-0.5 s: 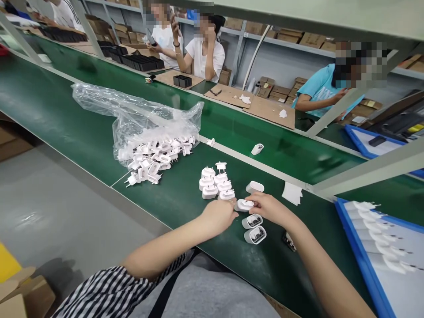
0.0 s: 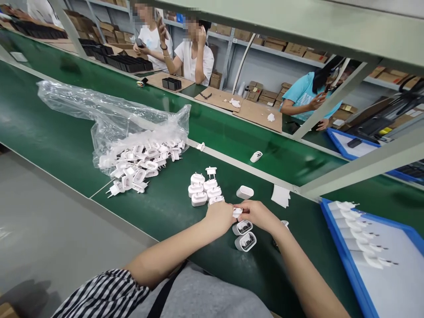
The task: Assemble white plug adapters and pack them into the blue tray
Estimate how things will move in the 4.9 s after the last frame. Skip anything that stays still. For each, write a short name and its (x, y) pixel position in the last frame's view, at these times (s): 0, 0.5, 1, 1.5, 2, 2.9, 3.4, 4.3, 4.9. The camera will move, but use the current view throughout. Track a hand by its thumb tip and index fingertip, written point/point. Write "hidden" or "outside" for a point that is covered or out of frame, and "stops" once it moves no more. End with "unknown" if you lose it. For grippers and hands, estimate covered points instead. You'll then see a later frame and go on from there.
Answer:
white plug adapter: (237, 212) (205, 214) stops
white adapter shell: (256, 156) (263, 162) (263, 196) (247, 213) (250, 213) (249, 210) (238, 212) stops
white adapter shell: hidden hidden hidden (227, 145) (227, 145) (227, 145) (227, 145) (265, 176) (272, 202)
white two-pin plug cap: hidden hidden hidden (218, 163) (252, 207) (249, 207) (240, 209) stops
white two-pin plug cap: hidden hidden hidden hidden hidden hidden hidden (199, 147) (291, 219)
left hand: (235, 219)/(230, 216) (182, 211)/(180, 206) (179, 158)/(182, 157) (216, 167)/(219, 162) (243, 213)/(246, 201) unknown
right hand: (241, 219)/(232, 212) (269, 164)/(263, 157) (265, 198)/(265, 193) (261, 208)/(259, 188) (252, 211)/(248, 204) (250, 214)/(246, 211) (254, 212)/(245, 197) (262, 180)/(261, 176) (288, 221)/(286, 206)

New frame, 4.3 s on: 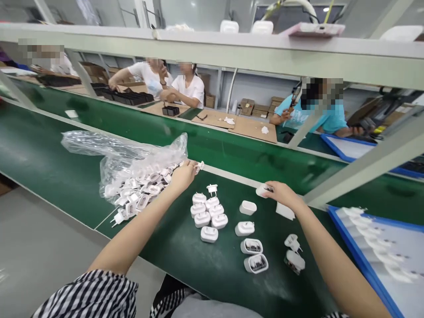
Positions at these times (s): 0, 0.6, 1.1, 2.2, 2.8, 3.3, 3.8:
white adapter shell: (263, 190) (270, 215) (277, 241) (266, 239) (271, 235) (264, 232) (244, 218)
white two-pin plug cap: (198, 166) (293, 231) (272, 229) (273, 230) (272, 232) (266, 226) (246, 213)
left hand: (195, 170)/(197, 167) (288, 226)/(291, 229) (264, 234)/(267, 226) (264, 239)/(265, 231) (269, 227)/(269, 226) (235, 202)/(240, 198) (170, 188)/(175, 185)
right hand: (263, 192)/(261, 188) (292, 234)/(288, 218) (274, 233)/(269, 228) (269, 235)/(266, 227) (275, 236)/(271, 230) (268, 234)/(264, 223) (251, 224)/(247, 213)

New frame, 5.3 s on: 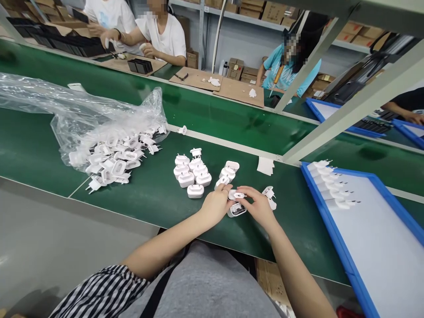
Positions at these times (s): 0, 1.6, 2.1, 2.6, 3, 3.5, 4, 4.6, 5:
white adapter shell: (235, 198) (241, 194) (229, 191) stops
white two-pin plug cap: (237, 194) (241, 192) (230, 189) stops
white two-pin plug cap: hidden hidden hidden (248, 213) (239, 210) (243, 211) (243, 209) (236, 207) (235, 208)
left hand: (233, 199)/(232, 188) (231, 204)/(235, 200) (126, 154)/(133, 148) (239, 215)/(236, 200) (236, 216)/(237, 204) (232, 216)/(233, 213) (236, 220)/(235, 214) (232, 215)/(232, 203) (230, 214)/(230, 201)
right hand: (239, 197)/(234, 192) (233, 196)/(231, 196) (248, 192)/(245, 181) (255, 212)/(248, 211) (241, 211)/(235, 204) (242, 213)/(234, 212) (244, 210)/(239, 215) (238, 213)/(235, 203) (237, 212)/(232, 202)

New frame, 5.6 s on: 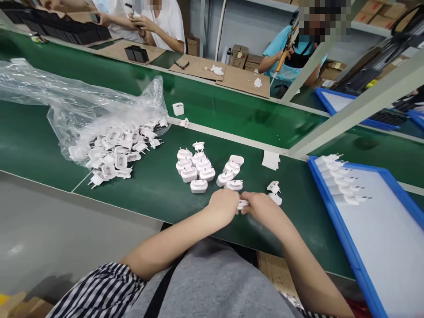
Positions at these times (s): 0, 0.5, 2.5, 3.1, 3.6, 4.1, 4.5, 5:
white adapter shell: (241, 206) (234, 209) (305, 194) stops
white adapter shell: (178, 109) (178, 109) (178, 109) (178, 109) (251, 123) (236, 208) (233, 214) (235, 213)
white two-pin plug cap: (243, 203) (237, 205) hidden hidden hidden (231, 226) (240, 211) (237, 210)
left hand: (233, 209)/(234, 208) (242, 214)/(241, 202) (190, 195)/(194, 198) (145, 143)/(150, 139) (171, 178)/(177, 172) (215, 218)/(221, 206) (236, 219)/(236, 206) (232, 215)/(235, 203)

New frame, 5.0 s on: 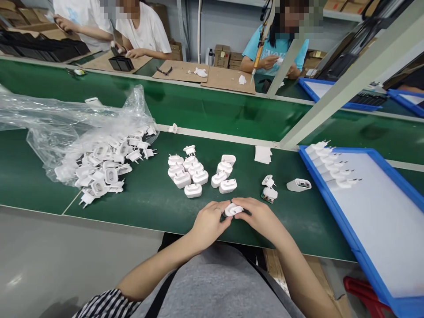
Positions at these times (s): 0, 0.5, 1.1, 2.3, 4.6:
white adapter shell: (232, 212) (236, 211) (235, 211) (230, 198) hidden
white two-pin plug cap: (234, 209) (237, 209) (237, 210) (230, 196) hidden
left hand: (229, 215)/(231, 202) (228, 212)/(227, 213) (232, 214)/(228, 215) (232, 202)/(209, 173) (411, 285)/(378, 223)
right hand: (236, 211)/(229, 204) (239, 212)/(237, 213) (239, 210)/(233, 213) (221, 159)/(216, 164) (387, 185)/(377, 186)

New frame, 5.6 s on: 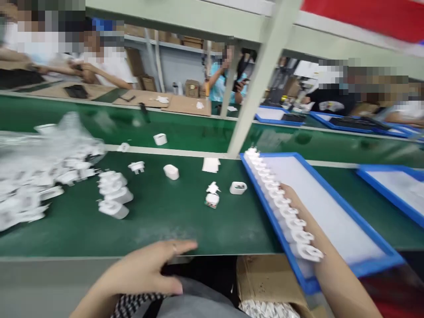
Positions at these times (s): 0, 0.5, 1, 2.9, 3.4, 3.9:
bunch of white plug adapters: (114, 194) (114, 194) (115, 192) (193, 175) (297, 151) (279, 147)
left hand: (182, 275)/(198, 240) (115, 220)/(92, 199) (114, 211)/(104, 193) unknown

